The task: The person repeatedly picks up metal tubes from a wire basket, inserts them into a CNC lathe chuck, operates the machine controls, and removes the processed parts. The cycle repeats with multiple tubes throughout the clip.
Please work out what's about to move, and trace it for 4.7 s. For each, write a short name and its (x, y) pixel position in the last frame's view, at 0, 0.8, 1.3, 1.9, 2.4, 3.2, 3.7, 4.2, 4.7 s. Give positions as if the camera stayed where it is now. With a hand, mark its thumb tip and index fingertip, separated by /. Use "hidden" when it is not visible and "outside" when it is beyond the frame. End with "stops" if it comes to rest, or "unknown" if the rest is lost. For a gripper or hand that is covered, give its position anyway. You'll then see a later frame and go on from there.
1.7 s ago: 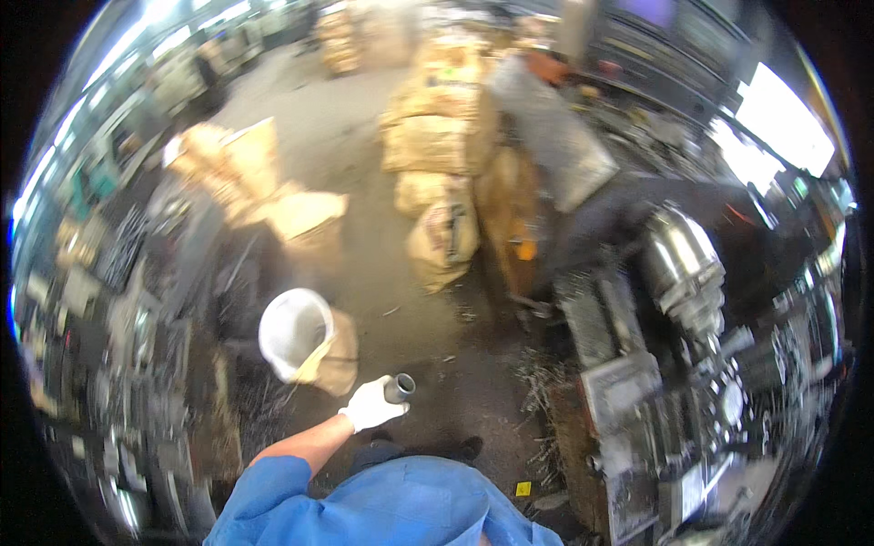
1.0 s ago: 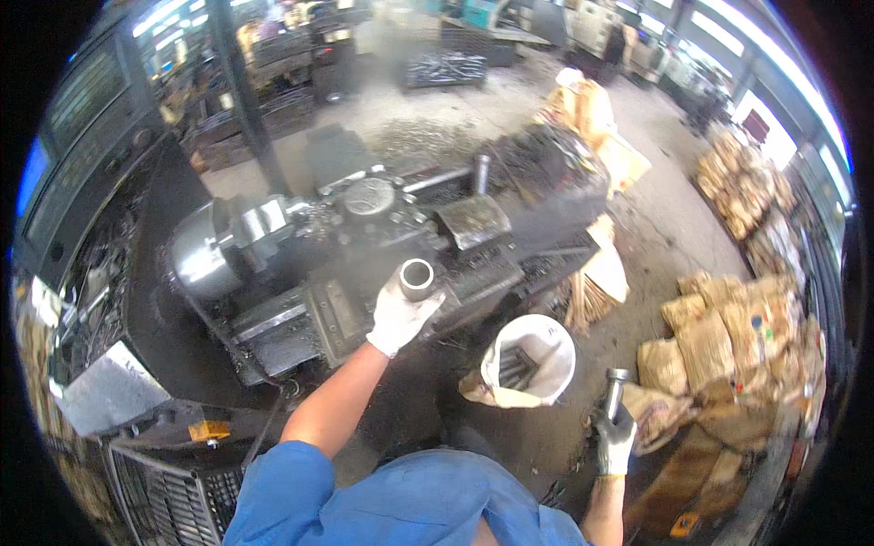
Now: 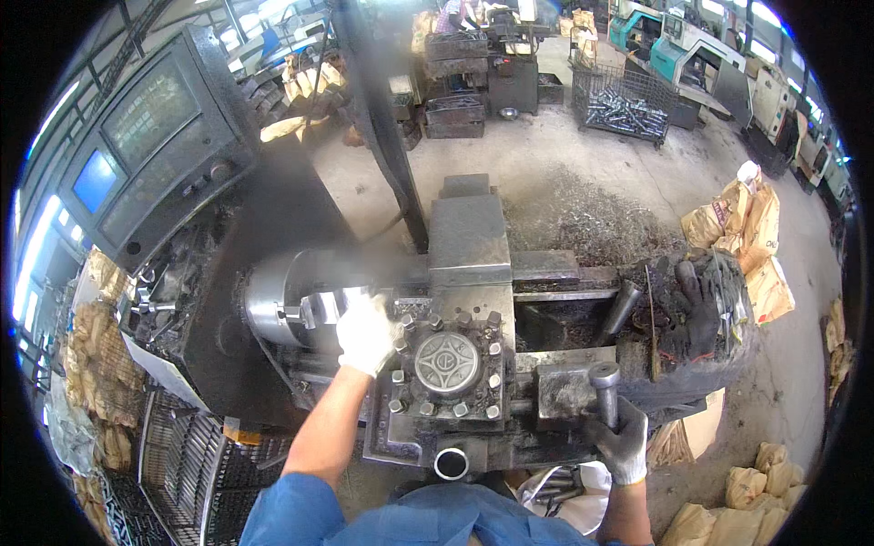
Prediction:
steel plug gauge: (606, 396) (537, 278) (433, 310) (435, 304) (437, 308) (420, 301) (608, 325) (638, 292) (597, 251)
left hand: (402, 316)/(383, 299) (353, 323)/(344, 269) (338, 314)/(331, 288) (341, 314)/(333, 286) (340, 319)/(332, 285) (335, 315)/(328, 288) (333, 364)/(319, 332) (243, 449)/(238, 445) (317, 386)/(279, 360)
right hand: (589, 425)/(591, 414) (529, 310)/(520, 265) (433, 313)/(430, 299) (440, 314)/(428, 295) (434, 314)/(431, 297) (427, 311)/(423, 304) (610, 330)/(619, 319) (618, 332)/(624, 320) (569, 269)/(572, 260)

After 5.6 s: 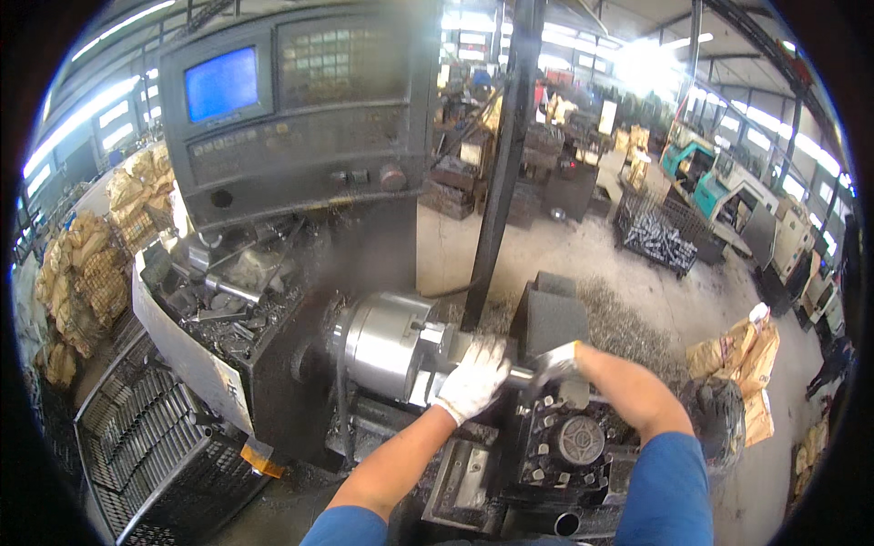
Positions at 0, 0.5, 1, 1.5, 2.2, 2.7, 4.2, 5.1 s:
steel tube: (549, 523) (549, 523) (549, 523) (548, 410) (501, 374) (507, 372) hidden hidden
steel tube: (519, 375) (609, 343) outside hidden hidden hidden hidden hidden
left hand: (496, 389)/(505, 360) (490, 385)/(497, 364) (495, 377)/(502, 362) (357, 477)/(355, 471) (233, 469)/(252, 472) (251, 471)/(233, 461) unknown
right hand: (527, 394)/(529, 391) (600, 380)/(609, 361) outside (599, 428)/(600, 389) (514, 385)/(503, 354) (655, 396)/(672, 368) (375, 528)/(379, 529) unknown

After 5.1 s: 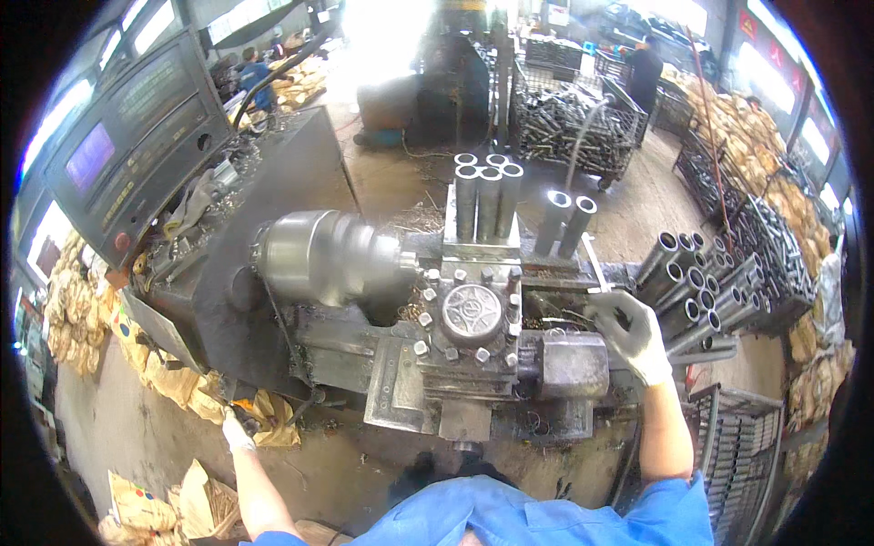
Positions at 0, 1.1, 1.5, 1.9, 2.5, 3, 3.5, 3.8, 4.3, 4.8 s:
steel tube: (408, 261) (408, 261) (408, 261) (408, 261) (408, 261) (467, 273) (481, 267) stops
steel tube: (507, 201) (507, 201) (507, 201) (507, 201) (507, 201) (507, 201) (514, 197) (476, 218) (438, 261) (401, 252)
curled metal shaving: hidden hidden (416, 312) (425, 258) (367, 162) hidden hidden hidden hidden hidden
left hand: (223, 404)/(235, 407) (391, 266)/(389, 264) (423, 321)/(415, 302) (433, 274)/(432, 254) (369, 227)/(363, 201) (412, 280)/(413, 255) (402, 315)/(398, 283) (362, 374)/(348, 348) (317, 412)/(312, 405) (227, 422)/(243, 427)
right hand: (597, 318)/(593, 299) (438, 256)/(437, 265) (423, 295)/(430, 286) (437, 253)/(424, 252) (413, 222)/(418, 203) (519, 290)/(516, 297) (505, 223)/(521, 201) (506, 246)/(509, 220) (479, 290)/(486, 272) (421, 283)/(405, 255)

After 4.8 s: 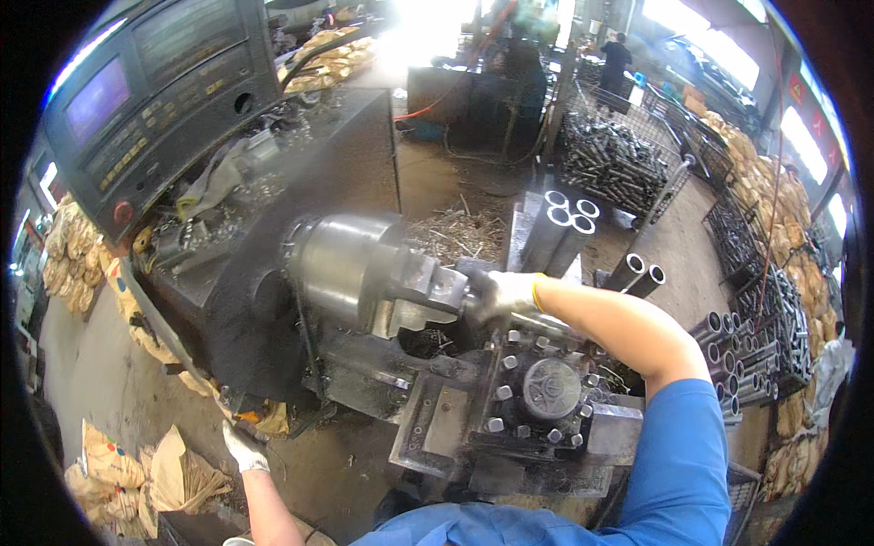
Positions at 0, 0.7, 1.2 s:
steel tube: (541, 325) (552, 307) (681, 453)
left hand: (221, 417)/(239, 426) (186, 387)/(166, 375) (176, 194)/(150, 167)
right hand: (475, 320)/(459, 281) (595, 317)/(608, 293) (666, 461)/(698, 437)

